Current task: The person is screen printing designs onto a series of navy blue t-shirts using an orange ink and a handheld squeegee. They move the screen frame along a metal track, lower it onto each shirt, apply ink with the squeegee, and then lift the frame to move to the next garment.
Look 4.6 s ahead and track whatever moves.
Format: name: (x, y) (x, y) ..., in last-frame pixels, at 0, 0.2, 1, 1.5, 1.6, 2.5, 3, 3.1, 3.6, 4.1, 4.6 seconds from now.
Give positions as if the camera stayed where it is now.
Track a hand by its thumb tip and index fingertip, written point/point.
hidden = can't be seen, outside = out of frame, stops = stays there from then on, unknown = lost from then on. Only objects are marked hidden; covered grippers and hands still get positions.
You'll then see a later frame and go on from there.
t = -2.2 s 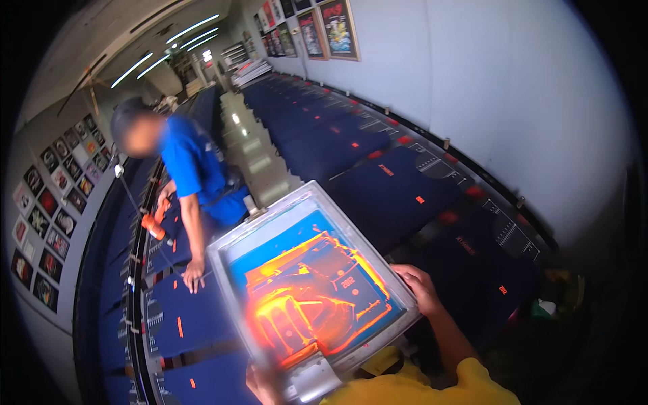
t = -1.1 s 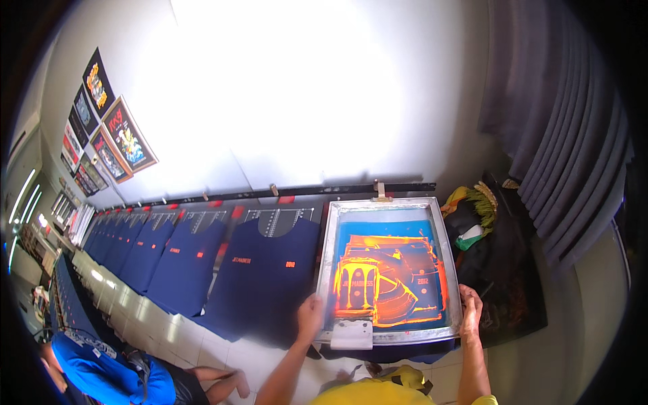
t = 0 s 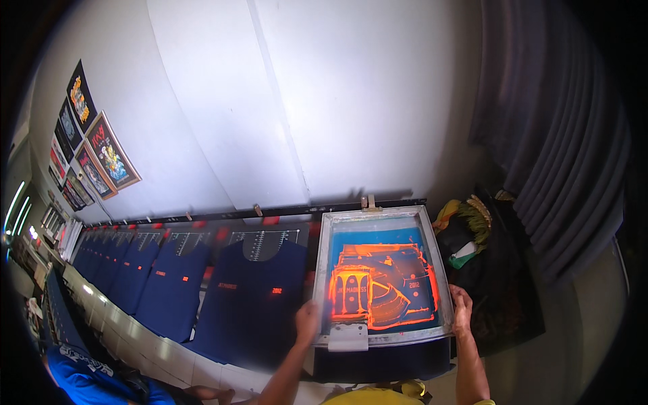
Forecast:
small silver squeegee: (348, 336) (348, 336) (348, 336) (355, 324) (357, 316) (357, 311) (354, 297) (351, 277) (353, 313) (356, 326) (233, 325)
left hand: (313, 303)/(316, 301) (313, 302)/(317, 302) (309, 310)/(310, 305) (349, 346)/(361, 355) (350, 342)/(360, 350) (345, 348)/(355, 350) (338, 300)/(342, 291) (335, 275)/(340, 267) (338, 315)/(342, 304) (339, 330)/(344, 319) (330, 341)/(332, 328)
right hand: (456, 289)/(449, 288) (456, 288)/(448, 287) (405, 322)/(411, 303) (366, 334)/(360, 320) (365, 326)/(360, 312) (369, 321)/(360, 307) (368, 299)/(361, 290) (365, 284)/(359, 274) (367, 312)/(361, 305) (372, 330)/(361, 316) (366, 344)/(375, 322)

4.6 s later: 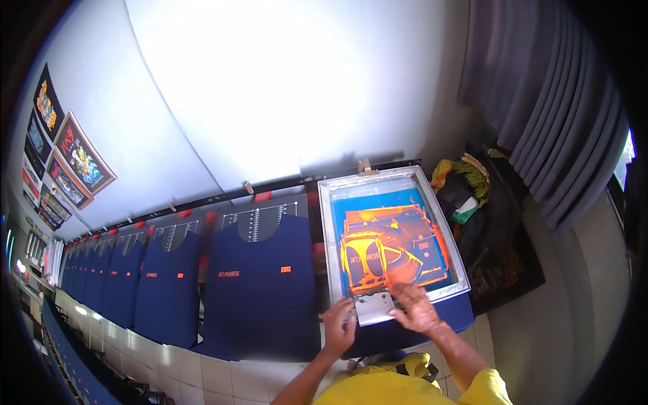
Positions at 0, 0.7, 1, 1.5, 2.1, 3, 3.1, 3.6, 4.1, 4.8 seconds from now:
metal screen printing frame: (386, 239) (385, 238) (378, 237) (300, 260) (265, 262) (267, 255) (268, 256) (283, 260) (281, 254) (285, 256)
left hand: (352, 317)/(351, 303) (333, 283)/(330, 276) (322, 286)/(317, 277) (252, 304)/(252, 295) (224, 297)/(227, 291) (223, 298)/(221, 291) (224, 299)/(222, 292) (213, 294)/(215, 289) (225, 289)/(219, 283) (220, 292)/(215, 284)
right hand: (389, 313)/(393, 290) (459, 248)/(454, 241) (468, 254)/(458, 245) (387, 284)/(388, 268) (335, 284)/(343, 271) (330, 291)/(337, 273) (331, 290)/(335, 272) (313, 288)/(320, 270) (304, 281)/(316, 265) (302, 281)/(315, 265)

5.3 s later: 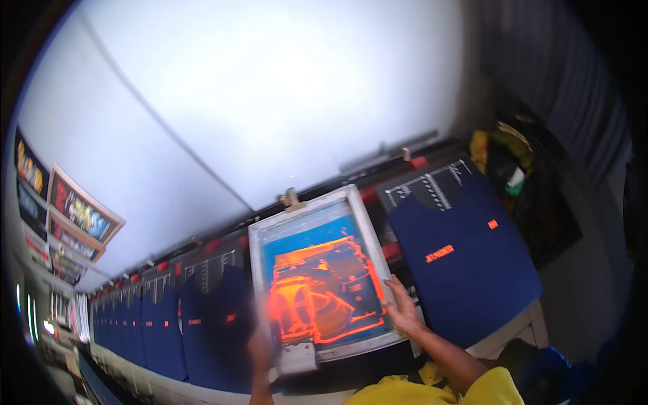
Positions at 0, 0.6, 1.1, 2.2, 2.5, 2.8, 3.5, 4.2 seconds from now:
small silver squeegee: (298, 357) (298, 357) (298, 357) (298, 357) (298, 349) (299, 318) (305, 326) (294, 294)
left hand: (264, 330)/(265, 326) (267, 330)/(272, 322) (270, 329)/(272, 321) (268, 365)/(277, 363) (312, 363)/(327, 366) (315, 353)/(324, 359) (317, 354)/(325, 361) (277, 301)/(280, 292)
right hand: (382, 302)/(385, 282) (396, 295)/(398, 274) (395, 293)/(397, 272) (328, 365)/(319, 343) (318, 356)/(306, 342) (314, 323)/(304, 313) (318, 330)/(308, 321) (309, 297)/(301, 289)

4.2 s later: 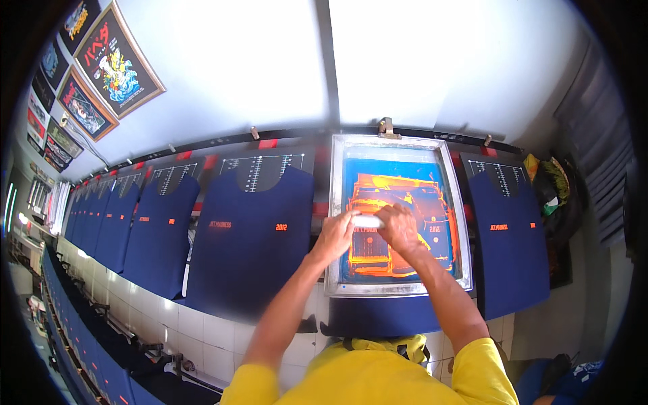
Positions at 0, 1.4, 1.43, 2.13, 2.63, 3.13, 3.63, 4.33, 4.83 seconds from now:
metal screen printing frame: (396, 213) (396, 213) (396, 213) (398, 216) (379, 222) (255, 231) (242, 216) stops
small silver squeegee: (367, 221) (370, 286) (371, 285) (209, 274) stops
left hand: (351, 223)/(357, 213) (357, 301)/(361, 287) (356, 299)/(358, 284) (329, 248)/(328, 242) (310, 261)/(307, 250) (206, 255)/(211, 249) (198, 234)/(204, 238) (204, 239)/(208, 236) (186, 264)/(192, 263)
right hand: (382, 229)/(378, 217) (373, 306)/(379, 280) (377, 304)/(383, 278) (462, 245)/(464, 233) (465, 259)/(460, 245) (348, 271)/(353, 251) (319, 243)/(329, 229) (318, 250)/(331, 232) (239, 295)/(238, 267)

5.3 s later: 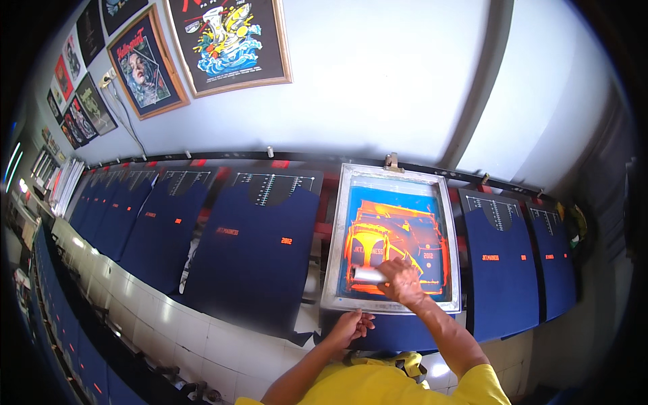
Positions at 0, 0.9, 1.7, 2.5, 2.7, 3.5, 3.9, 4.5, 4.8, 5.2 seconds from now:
small silver squeegee: (371, 274) (368, 272) (368, 259) (367, 288) (368, 280) (364, 303) stops
left hand: (360, 308)/(371, 318) (363, 315)/(371, 318) (356, 261)/(363, 250) (352, 295)/(362, 283) (354, 291)/(362, 278) (350, 317)/(357, 304) (327, 279)/(322, 264) (327, 263)/(330, 260) (336, 264)/(330, 255) (330, 267)/(325, 259)
right hand: (383, 284)/(380, 268) (380, 278)/(376, 264) (381, 264)/(379, 257) (382, 296)/(377, 281) (381, 291)/(377, 280) (361, 321)/(371, 298) (423, 282)/(434, 270) (457, 263)/(456, 256) (476, 273)/(466, 261) (469, 265)/(457, 255)

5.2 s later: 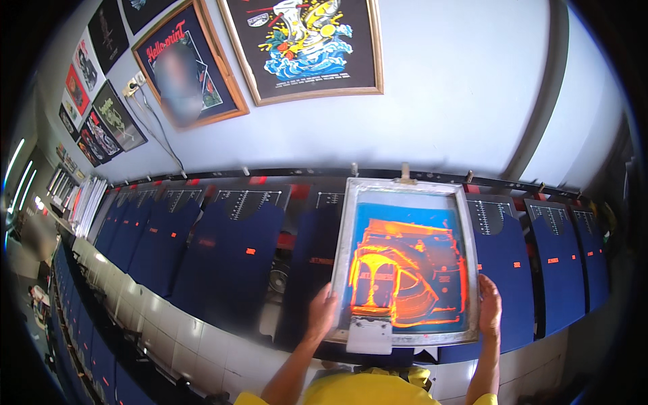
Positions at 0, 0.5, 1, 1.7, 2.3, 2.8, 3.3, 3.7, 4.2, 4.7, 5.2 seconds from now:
small silver squeegee: (370, 336) (370, 336) (370, 336) (370, 336) (384, 272) (372, 294) (372, 305) (372, 299) (375, 263) (374, 289) (375, 326)
left hand: (335, 291)/(331, 282) (331, 282)/(326, 277) (330, 286)/(326, 279) (318, 319)/(324, 316) (366, 335)/(378, 345) (366, 344)/(376, 349) (358, 312)/(366, 301) (359, 304)/(364, 292) (362, 267)/(367, 260) (362, 294)/(368, 283) (361, 331)/(368, 318)
right hand: (495, 288)/(482, 276) (491, 280)/(479, 270) (488, 280)/(477, 269) (394, 345)/(398, 318) (395, 284)/(392, 270) (387, 299)/(383, 285) (387, 311)/(382, 302) (387, 308)/(383, 295) (386, 274)/(385, 266) (387, 295)/(385, 285) (385, 334)/(383, 317)

